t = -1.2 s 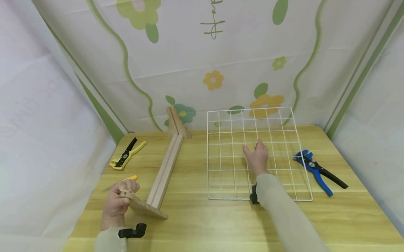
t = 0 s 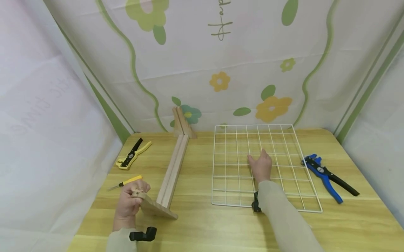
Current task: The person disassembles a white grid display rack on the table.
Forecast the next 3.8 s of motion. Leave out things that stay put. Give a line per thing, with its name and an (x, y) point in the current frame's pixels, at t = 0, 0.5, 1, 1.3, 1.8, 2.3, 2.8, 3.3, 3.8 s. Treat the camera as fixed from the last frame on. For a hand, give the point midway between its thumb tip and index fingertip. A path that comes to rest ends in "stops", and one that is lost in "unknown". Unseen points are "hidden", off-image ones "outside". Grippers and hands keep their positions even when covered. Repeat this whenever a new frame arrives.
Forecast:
left hand: (137, 201) (142, 199) (148, 198) stops

